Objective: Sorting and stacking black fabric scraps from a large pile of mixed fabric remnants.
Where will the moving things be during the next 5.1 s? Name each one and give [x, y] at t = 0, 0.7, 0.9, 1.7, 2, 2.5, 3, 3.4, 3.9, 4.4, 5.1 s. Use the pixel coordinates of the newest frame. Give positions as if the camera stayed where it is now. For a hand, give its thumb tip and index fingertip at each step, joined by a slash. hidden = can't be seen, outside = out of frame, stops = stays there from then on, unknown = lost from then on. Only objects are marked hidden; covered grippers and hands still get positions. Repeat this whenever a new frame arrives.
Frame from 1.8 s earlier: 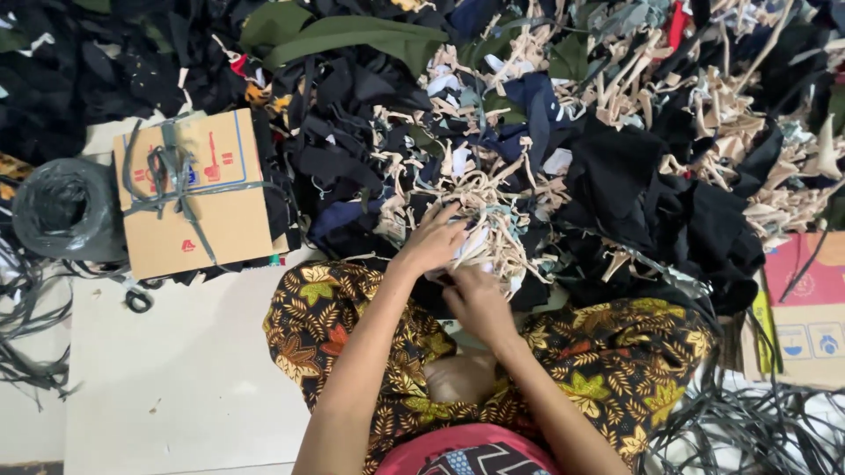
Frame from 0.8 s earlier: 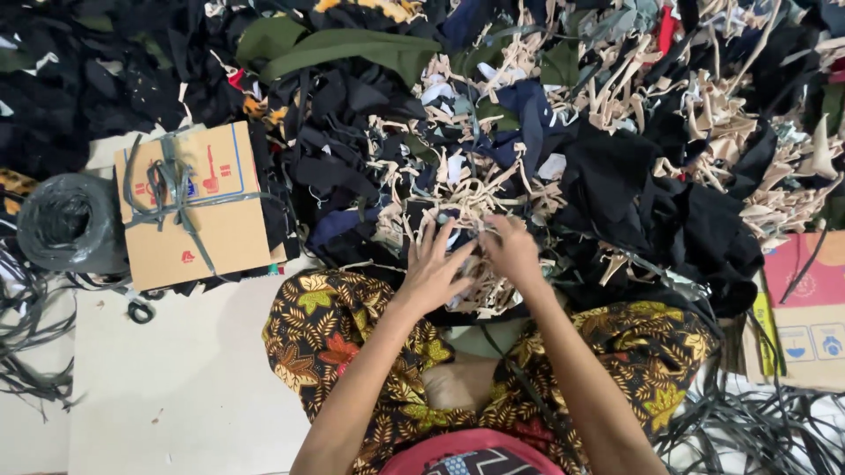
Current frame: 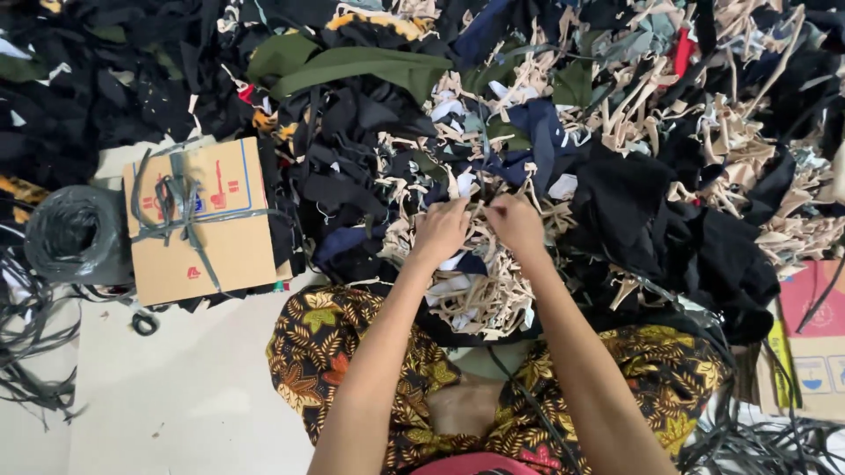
bunch of beige fabric trimmings: [481, 270] [490, 279] [487, 286] [501, 283] [508, 286] [501, 276] [469, 286] stops
long black fabric scrap: [623, 205] [623, 205] [623, 205] [623, 205] [623, 205] [623, 205] [618, 195] [594, 234] [591, 211] [490, 218] [454, 250]
left hand: [471, 216]/[471, 205] [483, 260]/[479, 222] [489, 268]/[485, 225] [495, 312]/[494, 251] [503, 316]/[499, 252] [503, 314]/[512, 261] [596, 228]/[597, 218] [581, 186]/[604, 206] [532, 132]/[561, 135] [409, 172]/[444, 154] [356, 245]/[341, 229]
right hand: [483, 212]/[491, 206] [506, 238]/[503, 230] [496, 253]/[497, 244] [503, 307]/[517, 292] [520, 302]/[526, 289] [507, 265]/[507, 254] [624, 224]/[637, 207] [623, 246]/[641, 206] [671, 276]/[681, 243] [579, 268]/[581, 253] [528, 233]/[536, 210]

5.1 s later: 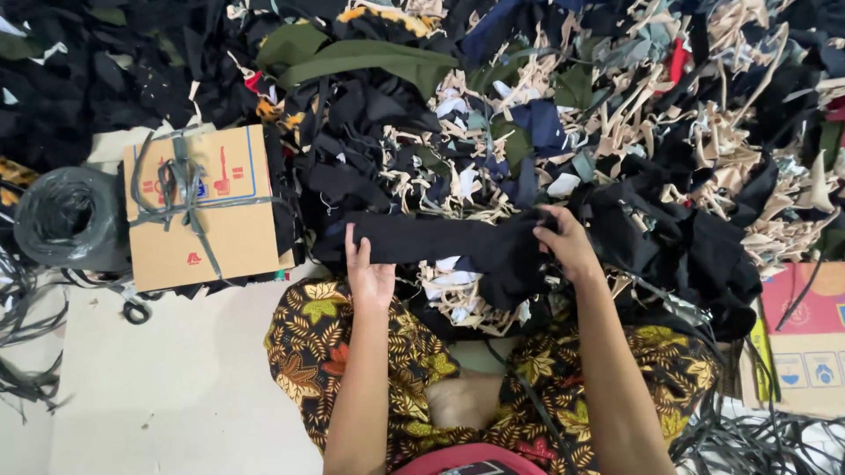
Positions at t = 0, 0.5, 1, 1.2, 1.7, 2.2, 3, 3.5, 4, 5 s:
long black fabric scrap: [459, 245] [460, 242] [458, 236] [463, 230] [445, 237] [480, 257] [466, 253] [470, 235] [472, 233] [488, 240]
left hand: [364, 237]/[348, 221] [369, 248]/[349, 230] [389, 251]/[375, 222] [393, 252]/[382, 220] [395, 249]/[358, 227] [406, 234]/[391, 231] [427, 234]/[413, 228] [453, 211]/[435, 202] [426, 222]/[423, 221] [420, 224]/[420, 223]
right hand: [532, 231]/[539, 209] [537, 214]/[549, 196] [504, 259]/[503, 229] [454, 282]/[458, 245] [440, 236]/[432, 207] [440, 235]/[440, 218] [444, 236]/[453, 227] [474, 204]/[466, 180] [505, 229]/[497, 211] [556, 233]/[555, 225]

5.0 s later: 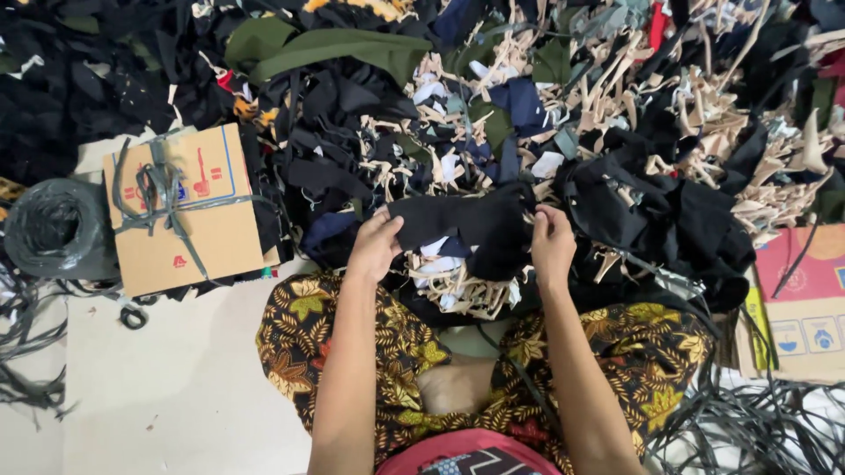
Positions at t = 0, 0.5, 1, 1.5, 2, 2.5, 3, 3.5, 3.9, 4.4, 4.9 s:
long black fabric scrap: [470, 224] [471, 228] [488, 227] [507, 233] [506, 234] [504, 233] [499, 231] [470, 224] [459, 222] [451, 218] [465, 217]
left hand: [403, 213]/[403, 212] [406, 226]/[393, 217] [470, 208]/[463, 193] [514, 215]/[505, 185] [505, 211]/[505, 160] [506, 218]/[510, 181] [500, 205]/[500, 196] [408, 220]/[380, 224] [394, 216]/[380, 215] [397, 223]/[378, 215] [444, 249]/[434, 217]
right hand: [541, 213]/[539, 205] [520, 195]/[520, 188] [526, 204]/[530, 179] [529, 194]/[514, 163] [549, 204]/[523, 206] [527, 220]/[530, 210] [532, 210]/[529, 199] [528, 223]/[549, 204] [490, 255]/[489, 244] [465, 234]/[465, 207] [451, 258]/[450, 227]

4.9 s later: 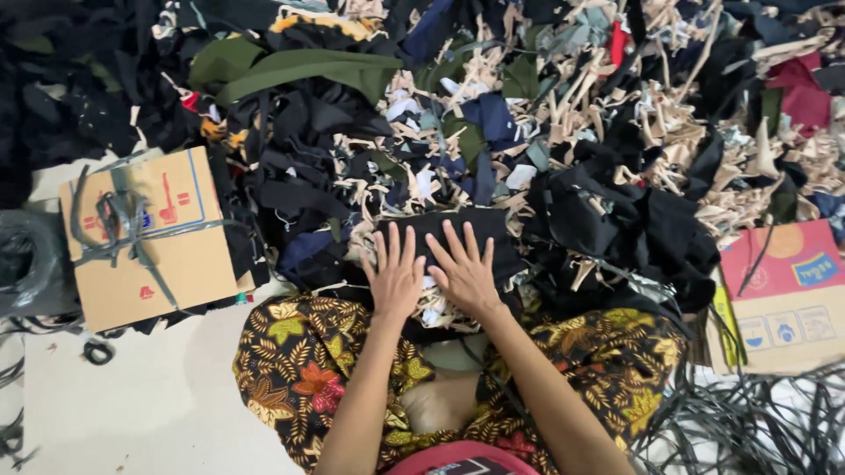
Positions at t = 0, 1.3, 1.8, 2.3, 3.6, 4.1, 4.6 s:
wide black fabric scrap: [647, 227] [653, 226] [832, 205] [784, 245] [668, 252] [498, 282] [465, 287]
left hand: [423, 260]/[411, 229] [561, 241]/[555, 232] [583, 217]/[585, 207] [586, 235]/[592, 229] [606, 292]/[616, 281] [454, 280]/[442, 234] [405, 298]/[388, 252]
right hand: [429, 269]/[427, 238] [640, 217]/[653, 211] outside outside unknown

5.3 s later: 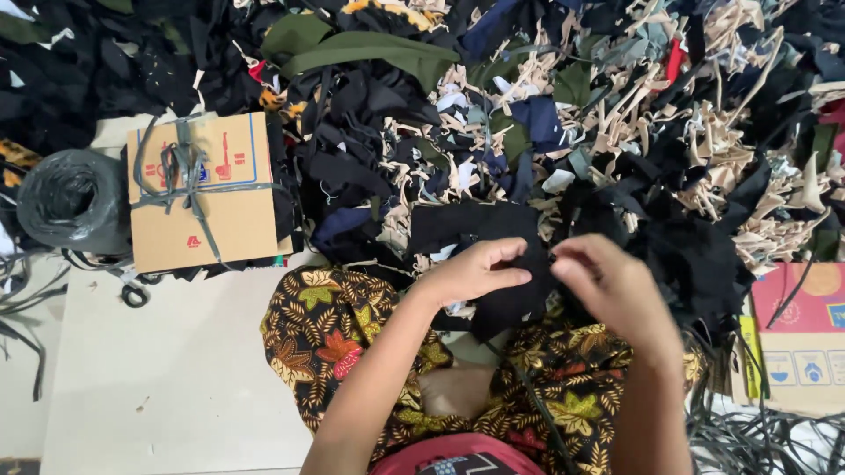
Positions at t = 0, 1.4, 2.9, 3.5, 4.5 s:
wide black fabric scrap: [515, 288] [481, 260] [479, 253] [468, 251] [464, 251]
left hand: [529, 280]/[530, 267] [429, 244]/[423, 246] [425, 250]/[423, 237] [420, 238]/[398, 240] [421, 252]/[393, 234]
right hand: [551, 270]/[552, 249] [537, 255]/[541, 250] [428, 245]/[429, 237] [515, 246]/[530, 229] [489, 240]/[484, 228]

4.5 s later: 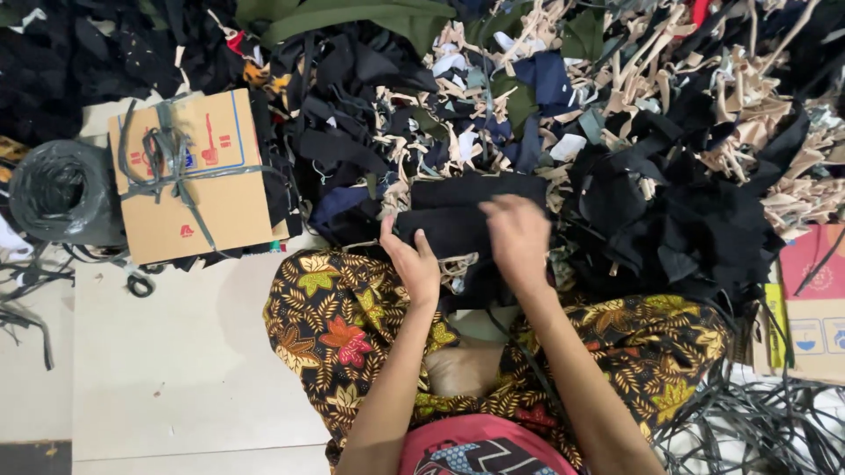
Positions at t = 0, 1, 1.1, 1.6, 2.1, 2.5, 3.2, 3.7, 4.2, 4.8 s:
wide black fabric scrap: [459, 232] [485, 238] [487, 235] [486, 232] [478, 230] stops
small black fabric scrap: [486, 285] [486, 285] [486, 285] [486, 285] [486, 285] [512, 284] [518, 289] [479, 269] [485, 267] [503, 263]
left hand: [419, 232]/[388, 214] [412, 240]/[388, 214] [414, 245]/[395, 212] [491, 242]/[488, 205] [485, 255]/[475, 231] [492, 291]/[480, 289] [498, 310]/[494, 308] [437, 279]/[433, 275] [447, 276]/[440, 259] [509, 280]/[497, 234]
right hand: [488, 217]/[483, 204] [420, 276]/[417, 234] [423, 268]/[421, 229] [525, 230]/[537, 234] [538, 266]/[554, 254] [533, 293]/[549, 278] [552, 288]/[544, 278] [497, 242]/[507, 235] [512, 253]/[511, 247] [526, 246]/[526, 239]

